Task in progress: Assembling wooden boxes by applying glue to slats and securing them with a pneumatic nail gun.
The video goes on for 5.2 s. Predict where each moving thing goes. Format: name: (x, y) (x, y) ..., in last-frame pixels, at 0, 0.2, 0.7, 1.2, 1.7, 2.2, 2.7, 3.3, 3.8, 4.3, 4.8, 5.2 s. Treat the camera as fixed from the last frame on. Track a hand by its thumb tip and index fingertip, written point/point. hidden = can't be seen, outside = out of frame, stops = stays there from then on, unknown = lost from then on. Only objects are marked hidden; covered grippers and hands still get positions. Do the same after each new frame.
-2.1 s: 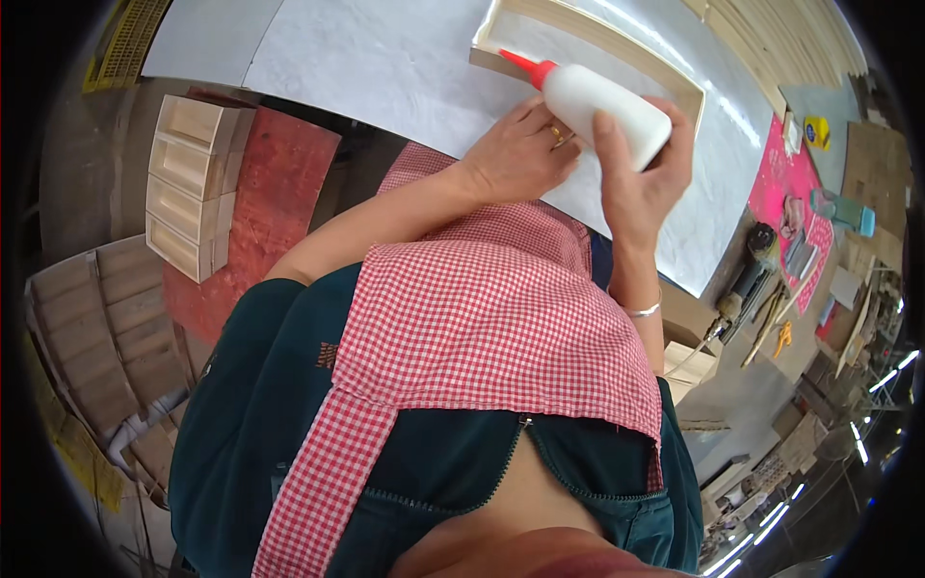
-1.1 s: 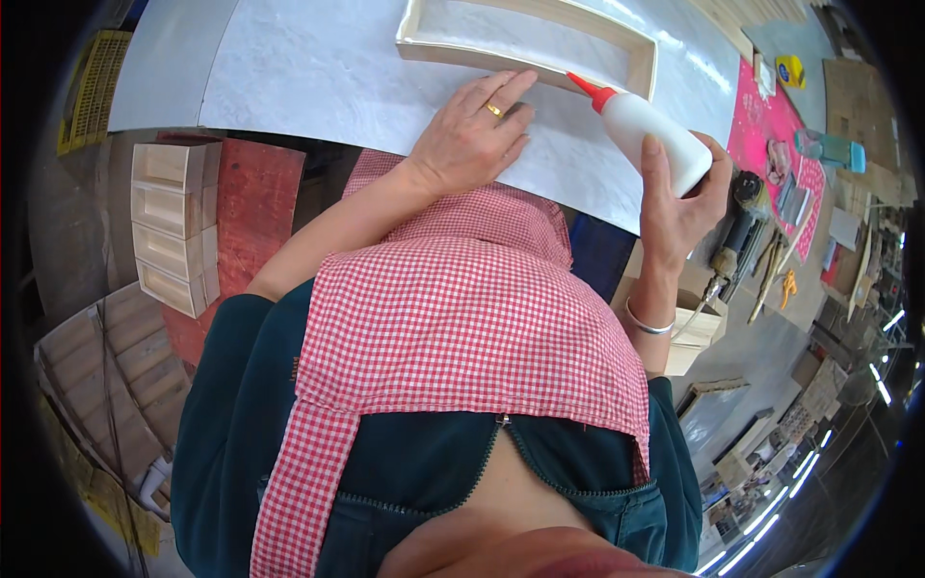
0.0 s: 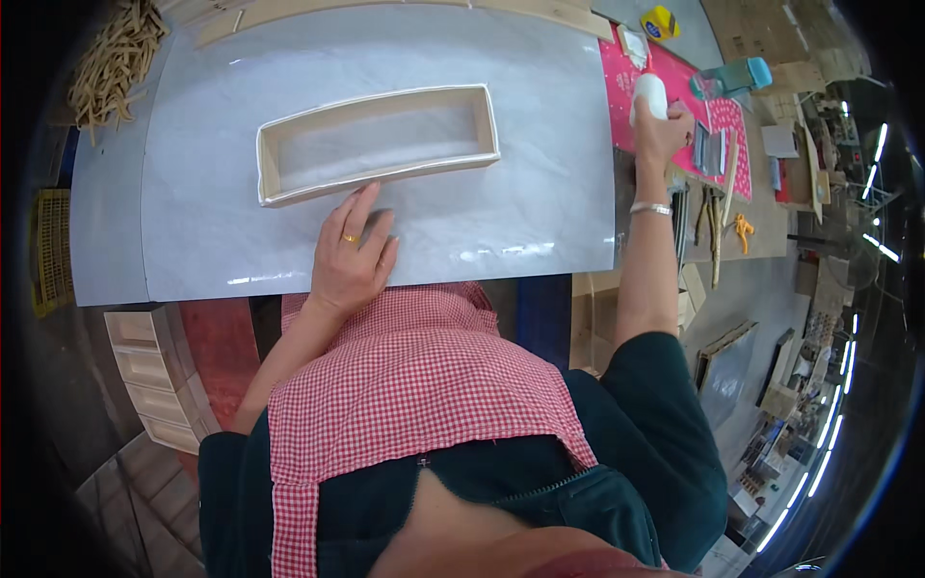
white glue bottle with red nozzle: (650, 95) (651, 72) (643, 90) stops
flat wooden base panel: hidden hidden hidden hidden hidden hidden (646, 320) (663, 313) (711, 148) (344, 136) (349, 139) (353, 141)
left hand: (395, 231)/(392, 209) (395, 234)/(395, 213) (281, 220)/(270, 177) (285, 232)/(259, 182) (275, 228)/(256, 199) (190, 228)/(212, 252) (169, 203)/(169, 201) (181, 216)/(179, 208) (226, 212)/(231, 194) (273, 198)/(259, 182) (276, 185)/(263, 173) (274, 189)/(262, 179)
right hand: (642, 93)/(666, 112) (638, 74)/(656, 98) (519, 145)/(510, 133) (508, 150)/(509, 135) (506, 153)/(510, 139) (682, 103)/(672, 85) (706, 286)/(700, 303) (651, 299)/(647, 317) (672, 171)/(719, 134) (452, 153)/(400, 90) (446, 141)/(403, 85) (436, 162)/(400, 101)

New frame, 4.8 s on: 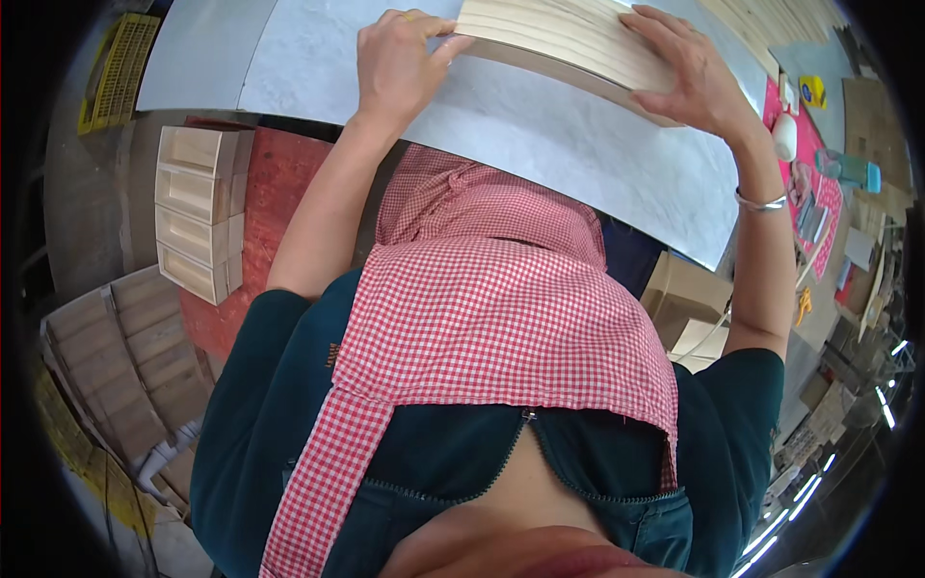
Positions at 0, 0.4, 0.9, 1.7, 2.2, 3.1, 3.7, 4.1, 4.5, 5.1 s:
flat wooden base panel: (567, 36) (566, 41) (579, 44) (584, 48) (587, 56) (569, 49) (568, 50) (585, 53) (588, 54) (594, 55)
left hand: (464, 40)/(452, 24) (463, 42)/(452, 28) (453, 38)/(441, 26) (435, 40)/(427, 30) (463, 44)/(454, 16) (622, 112)/(634, 81) (624, 114)/(633, 85) (629, 110)/(634, 80) (631, 107)/(633, 77) (636, 104)/(636, 73)
right hand: (646, 88)/(633, 22) (628, 100)/(615, 33) (642, 110)/(656, 79) (677, 128)/(678, 129) (691, 128)/(692, 121) (680, 80)/(678, 83) (680, 76)/(679, 76) (693, 134)/(693, 124) (677, 139)/(677, 133) (678, 143)/(681, 136)

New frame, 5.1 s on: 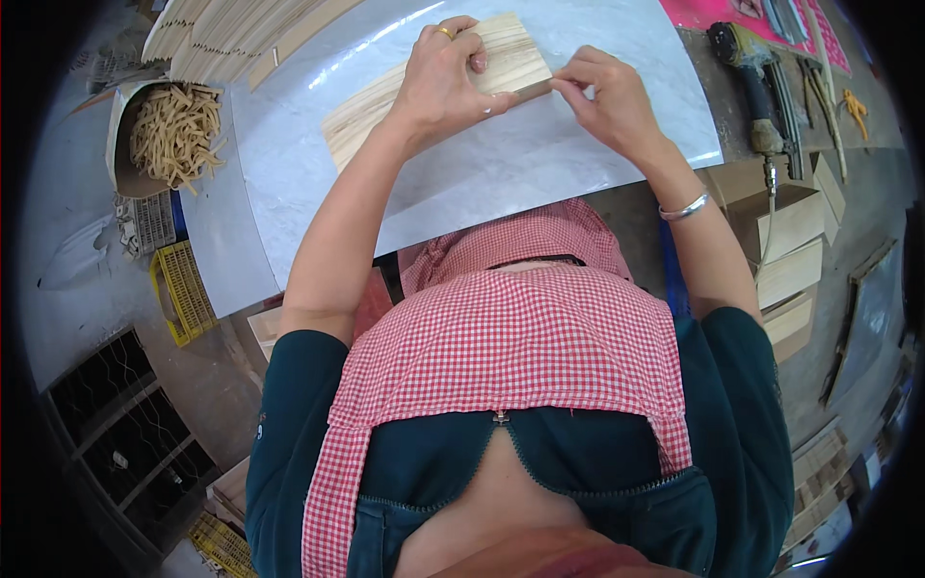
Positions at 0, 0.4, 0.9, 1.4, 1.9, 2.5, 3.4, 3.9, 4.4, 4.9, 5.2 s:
rectangular wooden box frame: (445, 116) (441, 113) (442, 128) (439, 129) (446, 126) (446, 115) (445, 114) (467, 123) stops
flat wooden base panel: (438, 90) (432, 91) (433, 96) (430, 96) (436, 94) (432, 94) (430, 97) (451, 108) stops
pneumatic nail gun: (754, 87) (754, 87) (754, 87) (754, 87) (754, 87) (754, 87) (749, 69) (701, 90) (635, 106) (622, 73) (604, 69)
left hand: (501, 91)/(475, 70) (504, 92)/(479, 47) (330, 133)/(313, 133) (331, 137)/(324, 139) (342, 130)/(318, 124) (520, 97)/(490, 64) (530, 97)/(500, 73) (562, 102)/(538, 71) (561, 101)/(545, 73) (552, 104)/(537, 76) (554, 104)/(538, 75)
right hand: (568, 82)/(567, 72) (670, 74)/(673, 64) (521, 35)/(525, 32) (521, 35)/(525, 35) (547, 54)/(547, 46) (561, 80)/(556, 75) (747, 95)/(767, 81) (709, 117)/(726, 135) (656, 142)/(677, 161) (647, 114)/(669, 131) (631, 97)/(654, 113)

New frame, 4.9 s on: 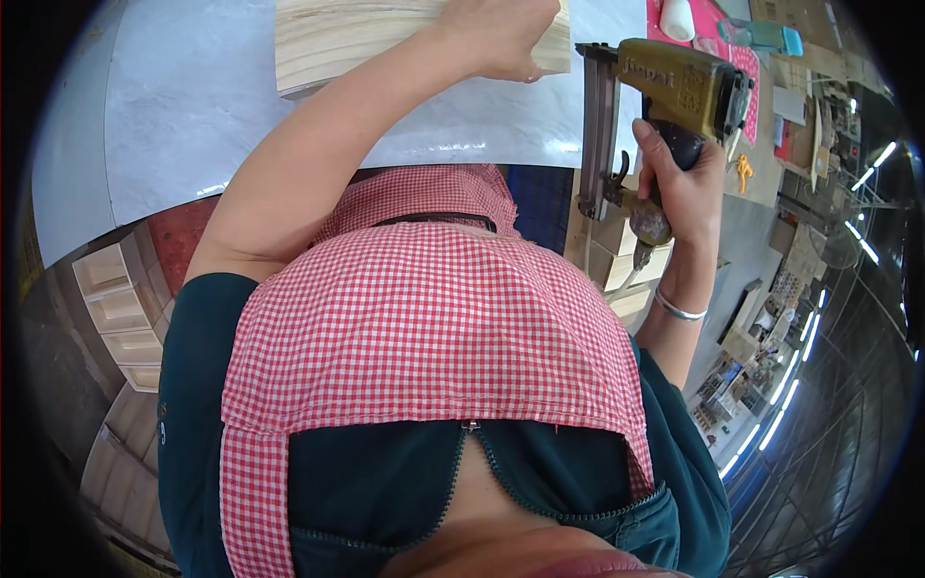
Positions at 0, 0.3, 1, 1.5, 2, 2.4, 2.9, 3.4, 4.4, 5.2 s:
rectangular wooden box frame: (426, 55) (425, 54) (426, 56) (423, 51) (425, 51) (423, 47) (470, 39) (481, 39) (448, 20) (412, 19)
flat wooden base panel: (422, 33) (422, 33) (422, 38) (421, 31) (421, 31) (419, 31) (467, 23) (485, 21) (458, 7) outside
pneumatic nail gun: (668, 110) (657, 98) (657, 92) (662, 40) (667, 50) (672, 59) (652, 115) (636, 105) (524, 95) (514, 41)
left hand: (534, 74)/(527, 41) (533, 74)/(527, 41) (531, 70)/(524, 34) (533, 58)/(532, 17) (535, 57)/(535, 16) (487, 67)/outside (401, 73)/(390, 23) (431, 69)/(418, 20) (400, 84)/(405, 28) (395, 75)/outside
right hand: (636, 133)/(643, 153) (631, 114)/(639, 134) (633, 104)/(641, 129) (640, 53)/(653, 75) unknown

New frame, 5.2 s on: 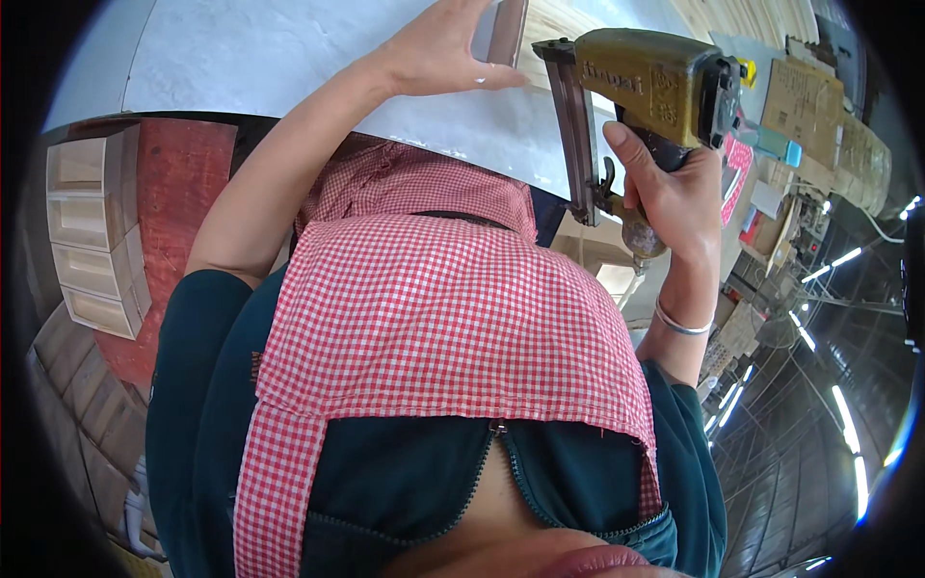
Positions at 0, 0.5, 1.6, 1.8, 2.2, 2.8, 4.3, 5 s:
rectangular wooden box frame: (556, 43) (551, 52) (572, 50) (576, 53) (596, 67) (592, 65) outside (71, 238)
flat wooden base panel: (578, 32) (565, 41) (583, 49) (588, 52) (606, 71) (602, 69) outside (65, 223)
pneumatic nail gun: (643, 113) (637, 96) (663, 34) (684, 44) (717, 103) (714, 97) (675, 191) hidden
left hand: (498, 78)/outside (444, 62)/outside (513, 71)/outside (512, 70)/outside (561, 86)/(584, 39) (559, 88)/(585, 53) (204, 23)/(222, 4) (72, 226)/(73, 219)
right hand: (609, 136)/(622, 128) (604, 119)/(620, 110) (633, 56)/(647, 75) (655, 63)/(666, 84) (693, 106)/(696, 127) (689, 99)/(692, 123) (684, 187)/(691, 193) (671, 74)/(679, 71)

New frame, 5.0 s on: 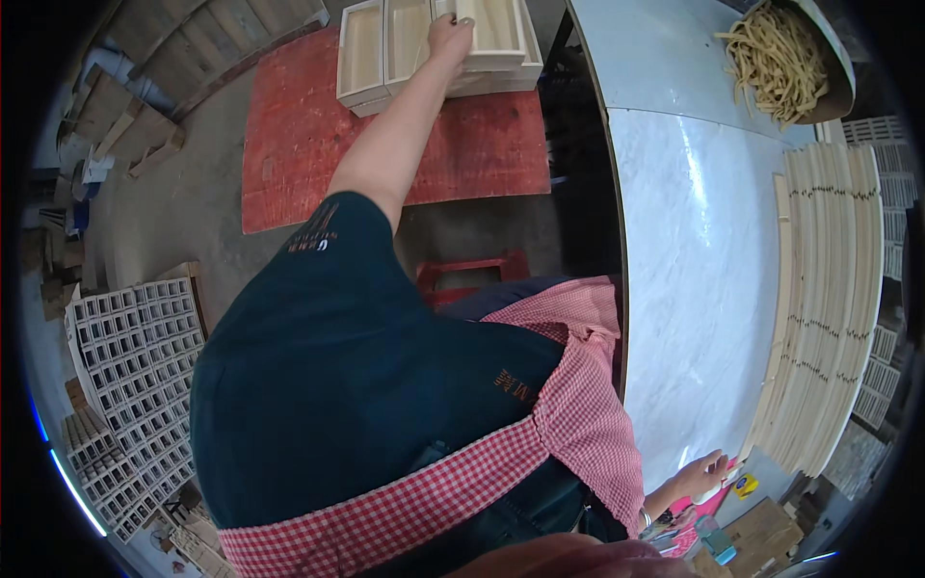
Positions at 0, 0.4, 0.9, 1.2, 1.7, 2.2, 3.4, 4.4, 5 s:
rectangular wooden box frame: (480, 32) (515, 31) (525, 12) stops
flat wooden base panel: (484, 20) (514, 25) hidden hidden hidden hidden hidden hidden hidden
long grooved wooden strip: (782, 311) (782, 311) (782, 311) (782, 311) (764, 293) (751, 301) (732, 334) (705, 343) (708, 349)
left hand: (466, 24)/(465, 23) (478, 24)/(474, 26) (466, 21)/(466, 27) (500, 14)/(481, 11) (679, 77)/(691, 50) (772, 198)/(803, 222) (699, 196)/(712, 204) (715, 298)/(721, 283) (685, 318)/(726, 280)
right hand: (721, 455)/(723, 458) (716, 455)/(717, 460) (709, 432)/(715, 432) (738, 418)/(755, 416) (743, 419)/(759, 408) (712, 451)/(734, 441) (672, 473)/(682, 456) (702, 367)/(705, 375) (700, 364)/(707, 371)

